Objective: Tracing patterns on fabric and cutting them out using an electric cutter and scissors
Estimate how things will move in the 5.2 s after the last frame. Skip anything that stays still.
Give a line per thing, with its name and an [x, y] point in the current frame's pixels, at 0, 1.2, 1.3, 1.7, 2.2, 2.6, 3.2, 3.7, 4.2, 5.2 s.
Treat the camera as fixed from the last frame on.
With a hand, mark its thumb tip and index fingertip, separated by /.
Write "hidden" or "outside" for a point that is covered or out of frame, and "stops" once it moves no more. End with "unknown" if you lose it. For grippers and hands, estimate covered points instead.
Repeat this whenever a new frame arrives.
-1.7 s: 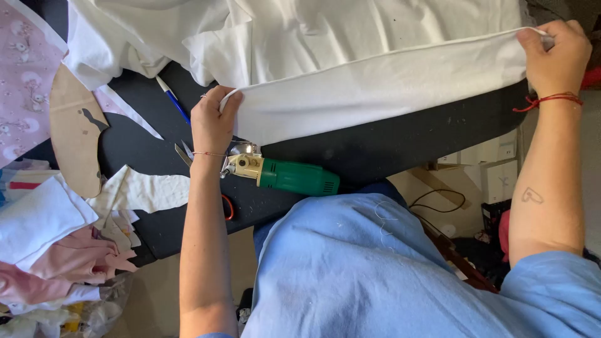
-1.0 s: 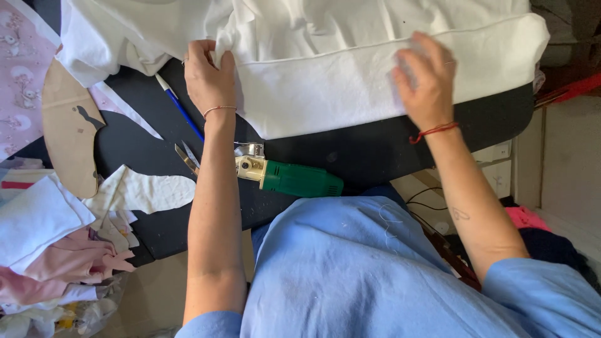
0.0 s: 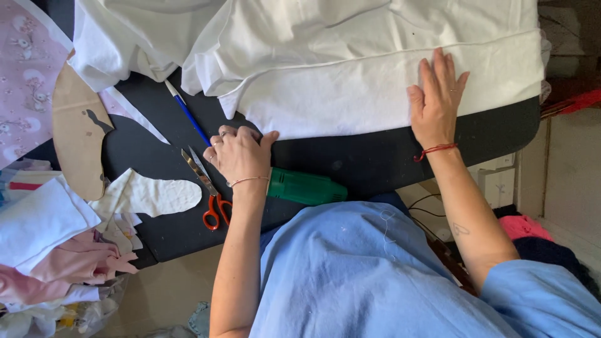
large white fabric sheet: [347, 61] [349, 45] [349, 45] [349, 45] [349, 45] [349, 45] [349, 45] [349, 45] [345, 54] [325, 77]
brown cardboard pattern: [78, 130] [78, 130] [78, 130] [78, 130] [78, 130] [79, 123] [279, 169] [318, 98] [315, 101] [307, 105]
blue and white pen: [188, 113] [188, 113] [188, 113] [188, 113] [188, 113] [166, 115] [338, 121] [389, 101] [378, 108] [377, 110]
left hand: [275, 133]/[255, 140] [362, 120]/[363, 82] [351, 123]/[342, 72] [229, 91]/[226, 64] [170, 201]/[172, 193] [102, 157]/[22, 152] [223, 199]/[222, 182] [217, 109]/[216, 96] [216, 109]/[203, 107] [318, 135]/[331, 109]
right hand: [411, 85]/[422, 60] [363, 99]/[359, 77] [365, 102]/[380, 69] [376, 102]/[394, 73] [199, 146]/[198, 139] [177, 130]/[188, 130] [308, 145]/[306, 101] [369, 116]/[370, 101] [363, 118]/[362, 99] [360, 116]/[361, 99]

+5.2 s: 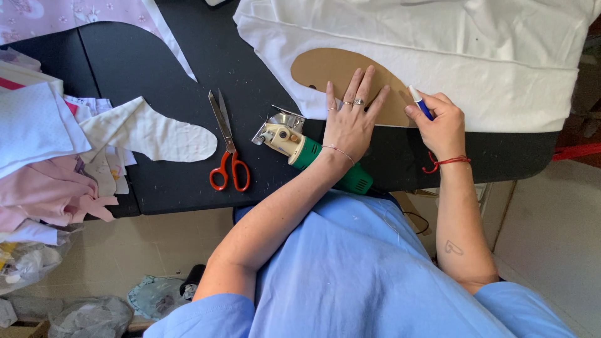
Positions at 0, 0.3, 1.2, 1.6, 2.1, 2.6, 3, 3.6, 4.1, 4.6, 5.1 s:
brown cardboard pattern: [352, 83] [352, 81] [355, 82] [346, 86] [342, 76] [358, 84] [353, 79] [349, 73] [364, 82] [258, 4] [131, 84]
blue and white pen: [423, 106] [424, 105] [447, 89] [329, 43] [376, 47] [456, 145] [411, 116] [368, 96] [405, 150] [428, 152] [442, 171]
green electric fabric cutter: [308, 152] [308, 152] [308, 152] [308, 152] [308, 152] [308, 152] [308, 152] [308, 152] [308, 152] [308, 152] [321, 157]
left hand: [364, 114]/[387, 90] [364, 113]/[387, 88] [360, 111]/[374, 80] [366, 112]/[369, 94] [373, 117]/[373, 81] [367, 121]/[375, 84] [319, 69]/[325, 75] [295, 62]/[313, 68] [288, 71]/[306, 53] [180, 59]/[169, 46] [172, 127]/[153, 101]
right hand: [406, 107]/[412, 90] [408, 108]/[413, 90] [450, 75]/[438, 84] [305, 60]/[308, 54] [353, 51]/[353, 45] [441, 131]/[444, 129] [394, 109]/[391, 103] [347, 97]/[345, 95] [390, 140]/[386, 140] [398, 165]/[413, 157] [312, 181]/[328, 148]

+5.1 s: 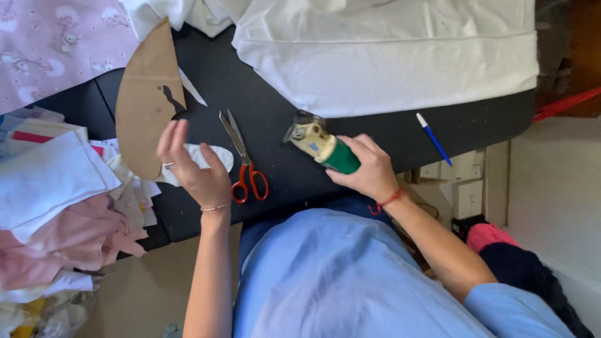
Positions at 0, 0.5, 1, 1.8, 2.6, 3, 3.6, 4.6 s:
green electric fabric cutter: [331, 150] [453, 160] [471, 131] [447, 91] [404, 49] [374, 38] [340, 36] [300, 78]
left hand: [201, 141]/[185, 120] [382, 125]/[393, 109] [406, 131]/[414, 104] [403, 128]/[409, 106] [403, 125]/[407, 106] [402, 125]/[407, 105] [400, 132]/[404, 119] [386, 143]/[397, 128]
right hand: [329, 171]/[338, 138] [437, 178]/[446, 158] [451, 148]/[465, 127] [434, 117]/[446, 88] [402, 80]/[405, 42] [387, 61]/[379, 34] [360, 53]/[343, 30] [325, 96]/[301, 66]

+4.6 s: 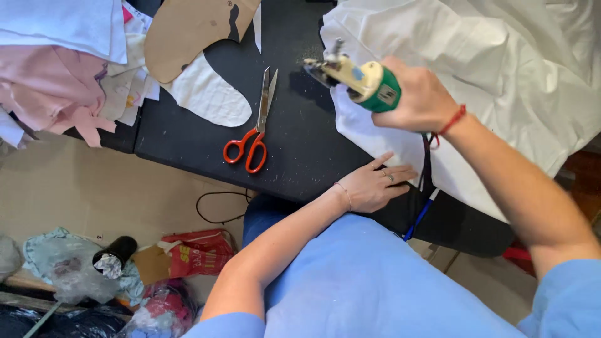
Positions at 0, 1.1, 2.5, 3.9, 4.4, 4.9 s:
green electric fabric cutter: [371, 86] [387, 195] [395, 137] [386, 182] [472, 204] [472, 208]
red-handled scissors: [258, 127] [258, 127] [258, 127] [258, 127] [258, 127] [274, 111]
small white fabric scrap: hidden hidden [350, 114] [322, 80] [312, 50] [312, 50]
left hand: [389, 195]/[407, 188] [352, 161]/[367, 145] [350, 161]/[358, 143] [296, 87]/[305, 77] [278, 69]/[287, 45] [273, 119]/[262, 114]
right hand: [375, 119]/[373, 78] [363, 194]/[392, 193] [376, 158]/[401, 134] [364, 193]/[388, 173] [444, 205]/[488, 212] [389, 162]/[413, 146]

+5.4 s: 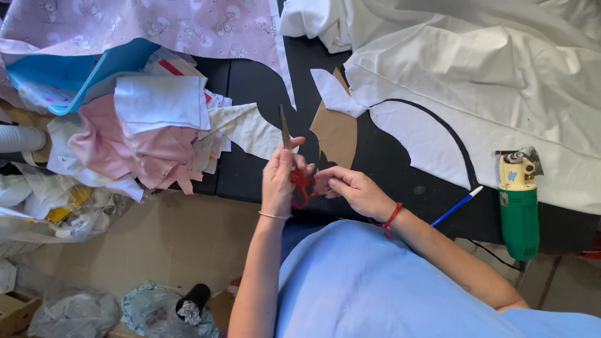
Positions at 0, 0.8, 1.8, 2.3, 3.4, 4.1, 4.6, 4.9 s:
red-handled scissors: [293, 164] [444, 171] [439, 193] [425, 190] [438, 197] [434, 165] [420, 160] [429, 165]
curved white fabric piece: [424, 139] [424, 139] [400, 160] [395, 166] [380, 182] [316, 152] [303, 150] [303, 150]
small white fabric scrap: [335, 92] [335, 92] [413, 141] [407, 141] [390, 151] [390, 151] [353, 188] [233, 207]
left hand: [286, 147]/[302, 139] [374, 134]/[361, 114] [409, 153]/[406, 149] [407, 160]/[403, 159] [392, 173]/[388, 172] [307, 125]/[299, 109] [363, 194]/[352, 186] [243, 201]/[234, 197]
right hand: [328, 180]/[314, 178] [424, 202]/[423, 185] [456, 219]/[423, 210] [426, 219]/[409, 195] [433, 232]/[432, 203] [441, 184]/[440, 169] [422, 184]/[428, 160] [341, 164]/[341, 149]

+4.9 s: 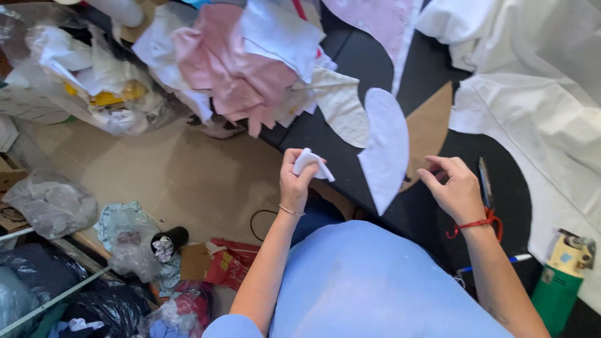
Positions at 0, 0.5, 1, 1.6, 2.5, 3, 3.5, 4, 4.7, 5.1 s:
curved white fabric piece: [385, 148] [373, 150] [381, 149] [388, 122] [354, 101] [354, 101] [354, 101] [354, 101] hidden hidden
small white fabric scrap: [313, 165] [64, 79] hidden hidden hidden hidden hidden hidden hidden hidden
cream textured fabric piece: [340, 106] [340, 106] [340, 106] [345, 109] [308, 116] [314, 105] [310, 106] [306, 96] [214, 265] outside
left hand: [317, 165]/[309, 157] [79, 82]/[79, 91] [173, 44]/[172, 45] [313, 125]/[320, 121] [300, 84]/[310, 81] [307, 99]/[308, 88] [306, 96]/[305, 75] [295, 94]/[291, 71] [195, 325]/[184, 310] outside
right hand: [420, 172]/[426, 158] [380, 128]/[387, 123] [379, 138]/[404, 142] [396, 97]/[405, 98] [311, 110]/[317, 105] [313, 100]/[316, 101] [312, 100]/[314, 99] [299, 101]/[303, 101] [210, 284]/[213, 278] outside

